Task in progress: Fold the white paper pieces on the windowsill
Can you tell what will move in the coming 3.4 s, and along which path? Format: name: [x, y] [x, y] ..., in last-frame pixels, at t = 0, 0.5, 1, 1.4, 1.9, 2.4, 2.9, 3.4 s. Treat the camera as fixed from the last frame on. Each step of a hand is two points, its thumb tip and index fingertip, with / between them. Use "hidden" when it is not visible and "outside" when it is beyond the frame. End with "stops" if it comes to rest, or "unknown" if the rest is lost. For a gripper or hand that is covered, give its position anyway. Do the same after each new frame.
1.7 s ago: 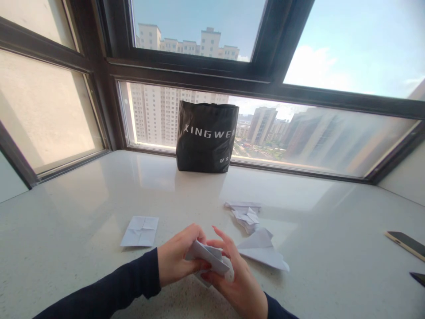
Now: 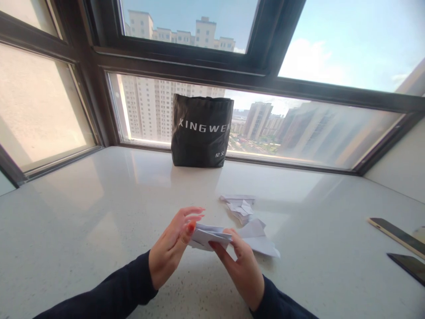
stack of folded white paper squares: [209, 237] [204, 243] [207, 237] [203, 235] [204, 240] [204, 247] [205, 242] [237, 290]
left hand: [194, 222]/[202, 214] [196, 228]/[202, 220] [202, 237]/[199, 217] [196, 227]/[193, 211] [198, 231]/[197, 219] [206, 246]/[200, 220] [202, 245]/[206, 225] [202, 238]/[203, 237]
right hand: [212, 244]/[210, 244] [211, 243]/[212, 231] [219, 235]/[224, 226] [224, 230]/[230, 233] [222, 231]/[228, 241] [217, 237]/[220, 241] [210, 244]/[207, 236] [239, 282]/[244, 293]

